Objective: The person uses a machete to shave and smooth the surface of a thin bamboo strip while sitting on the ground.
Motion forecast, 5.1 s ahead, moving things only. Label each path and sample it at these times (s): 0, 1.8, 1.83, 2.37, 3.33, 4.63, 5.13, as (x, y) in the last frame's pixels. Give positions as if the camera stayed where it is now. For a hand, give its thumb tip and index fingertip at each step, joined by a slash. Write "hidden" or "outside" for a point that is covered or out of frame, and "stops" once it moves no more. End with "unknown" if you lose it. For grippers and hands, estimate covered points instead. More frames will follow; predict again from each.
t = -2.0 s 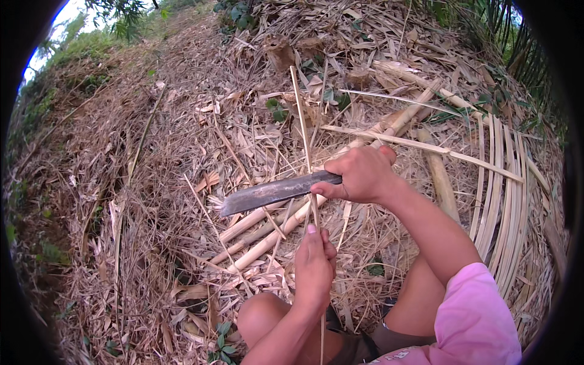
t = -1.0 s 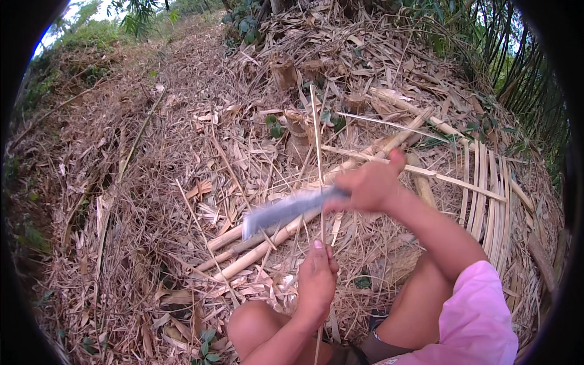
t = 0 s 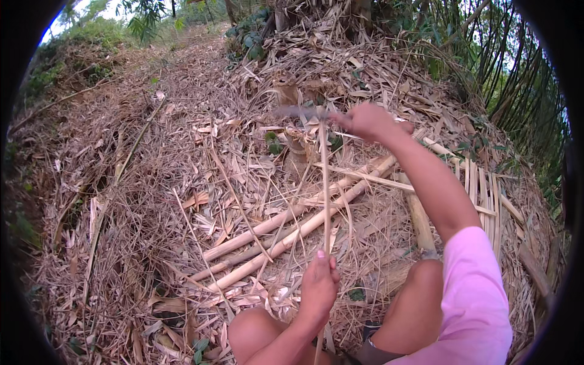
machete with reddish handle: (319, 113) (290, 269) (290, 269) (297, 230) (313, 186) (298, 229) (301, 163)
thin bamboo strip: (327, 228) (312, 225) (311, 225) (312, 210) (323, 224) (313, 201) (311, 227)
left hand: (320, 250)/(335, 267) (302, 252)/(312, 254) (302, 251)/(311, 253) (305, 251)/(321, 260) (313, 260)/(327, 272) (300, 270)/(320, 282) (300, 274)/(318, 288)
right hand: (334, 113)/(360, 129) (309, 277)/(331, 250) (308, 277)/(331, 250) (313, 246)/(338, 225) (332, 181)/(353, 179) (314, 235)/(343, 207) (324, 174)/(345, 172)

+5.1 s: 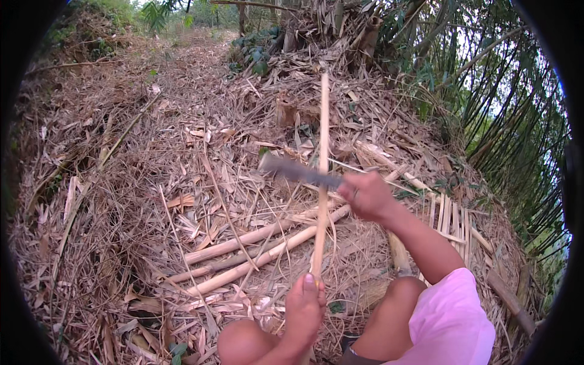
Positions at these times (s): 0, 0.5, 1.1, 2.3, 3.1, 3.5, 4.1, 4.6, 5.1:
machete with reddish handle: (315, 178) (351, 106) (375, 102) (317, 241) (311, 223) (301, 235) (319, 170) (317, 146) (360, 89)
thin bamboo strip: (320, 233) (330, 237) (316, 230) (326, 215) (319, 236) (319, 221) (325, 238) (320, 233) (339, 222)
left hand: (308, 275)/(323, 288) (318, 277)/(332, 290) (309, 255)/(320, 265) (321, 250)/(327, 261) (315, 256)/(323, 268) (314, 259)/(322, 268) (321, 260)/(330, 273) (313, 269)/(323, 283) (324, 269)/(333, 280)
right hand: (337, 189)/(348, 191) (355, 122)/(366, 133) (381, 109)/(380, 139) (331, 247)/(351, 227) (327, 236)/(344, 230) (316, 246)/(336, 235) (332, 184)/(348, 191) (333, 142)/(344, 153) (364, 88)/(366, 110)

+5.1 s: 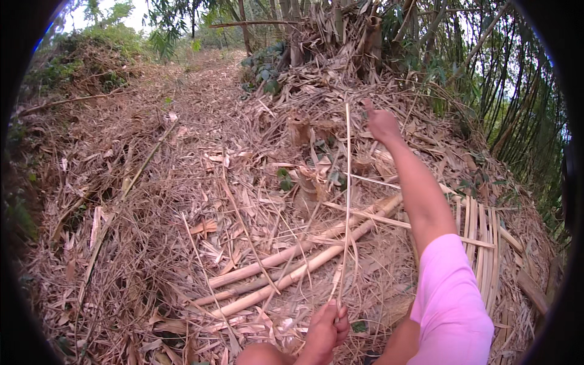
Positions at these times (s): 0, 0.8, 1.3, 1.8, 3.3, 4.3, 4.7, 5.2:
machete with reddish handle: (361, 102) (355, 198) (381, 184) (374, 183) (326, 221) (354, 192) (314, 264) (312, 281)
thin bamboo strip: (346, 251) (288, 224) (313, 285) (308, 297) (194, 255) (313, 258) (335, 240) (327, 257)
left hand: (331, 299)/(340, 310) (286, 236)/(293, 251) (296, 339)/(291, 355) outside/(259, 356) (127, 302)/(114, 291) (298, 284)/(307, 300) (332, 267)/(335, 267) (325, 287)/(332, 294)
right hand: (365, 100)/(372, 123) (344, 207)/(344, 225) (371, 184)/(357, 194) (358, 194)/(351, 196) (313, 252)/(317, 245) (348, 215)/(350, 196) (333, 271)/(342, 263) (326, 286)/(345, 268)

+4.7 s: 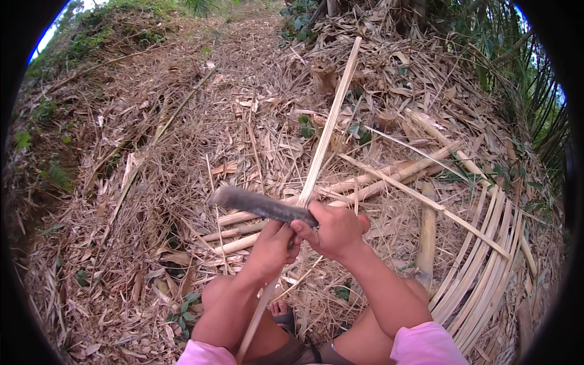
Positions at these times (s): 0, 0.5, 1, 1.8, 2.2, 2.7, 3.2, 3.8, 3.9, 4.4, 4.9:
machete with reddish handle: (278, 212) (281, 230) (297, 222) (327, 183) (329, 177) (335, 190) (348, 160) (418, 155) (407, 151) (352, 176) (329, 180)
thin bamboo strip: (307, 192) (304, 208) (300, 207) (303, 223) (302, 217) (317, 228) (310, 230) (307, 218) (298, 206) (317, 192) (308, 174)
left hand: (295, 219)/(302, 221) (293, 239)/(301, 249) (289, 236)/(296, 246) (294, 245)/(300, 256) (289, 242)/(296, 252) (299, 260)/(305, 272) (289, 267)/(295, 278) (281, 269)/(286, 279) (279, 253)/(285, 261) (340, 239)/(319, 228) (323, 234)/(306, 233)
right hand: (291, 224)/(316, 219) (289, 238)/(321, 224) (306, 234)/(336, 220) (334, 194)/(360, 195) (331, 191)/(343, 208) (343, 195)/(366, 185) (355, 170)/(373, 181) (417, 156)/(413, 176) (409, 156)/(397, 177) (361, 171)/(337, 194) (370, 316)/(394, 307)

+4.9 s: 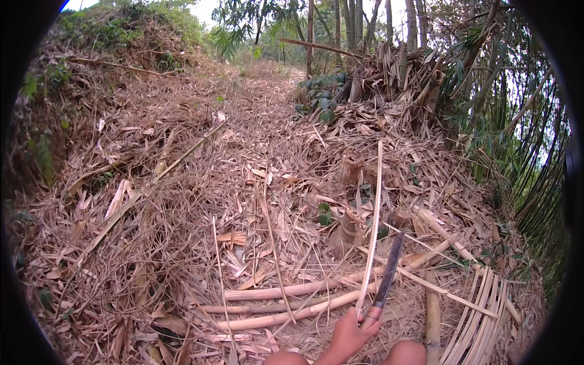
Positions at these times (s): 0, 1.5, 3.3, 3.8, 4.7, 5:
machete with reddish handle: (387, 278) (385, 280) (386, 288) (394, 290) (359, 322) (353, 331)
thin bamboo strip: (368, 272) (366, 274) (368, 285) (372, 298) (365, 303) (376, 306)
left hand: (382, 323)/(359, 322) (380, 326)/(357, 329) (378, 333)/(357, 331) (385, 332)/(379, 326) (358, 321)/(364, 327) (368, 331)/(371, 339)
right hand: outside outside outside (381, 300)/(369, 301) (373, 336)/(383, 325) (371, 341)/(382, 325)

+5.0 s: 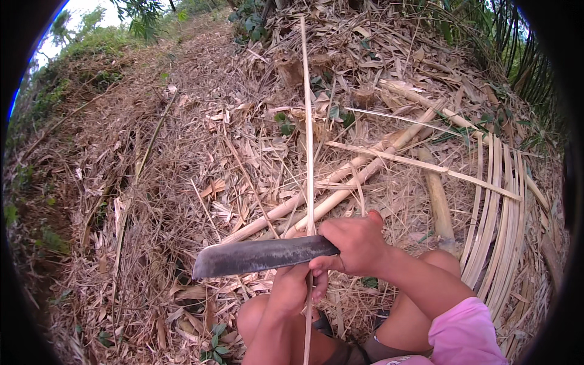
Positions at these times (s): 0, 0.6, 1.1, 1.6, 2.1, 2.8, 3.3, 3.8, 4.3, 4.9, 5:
machete with reddish handle: (283, 254) (279, 251) (284, 260) (297, 251) (320, 174) (359, 131) (419, 112) (413, 138) (290, 253) (327, 176) (323, 181)
thin bamboo strip: (310, 214) (300, 216) (314, 214) (315, 215) (312, 227) (325, 231) (353, 257) (325, 210) (304, 214) (313, 225) (307, 224)
left hand: (310, 250)/(317, 259) (300, 246)/(311, 249) (308, 255)/(317, 262) (313, 251)/(324, 269) (308, 255)/(318, 267) (303, 288)/(306, 302) (307, 332)/(311, 338) (315, 258)/(322, 265) (302, 255)/(305, 261) (303, 255)/(312, 266) (299, 254)/(309, 266)
right hand: (308, 265)/(330, 238) (301, 253)/(324, 227) (304, 267)/(328, 235) (318, 255)/(341, 223) (332, 194)/(356, 192) (367, 143)/(384, 150) (424, 118)/(430, 138) (424, 124)/(412, 153) (307, 267)/(330, 239) (336, 199)/(361, 182) (334, 197)/(357, 185)

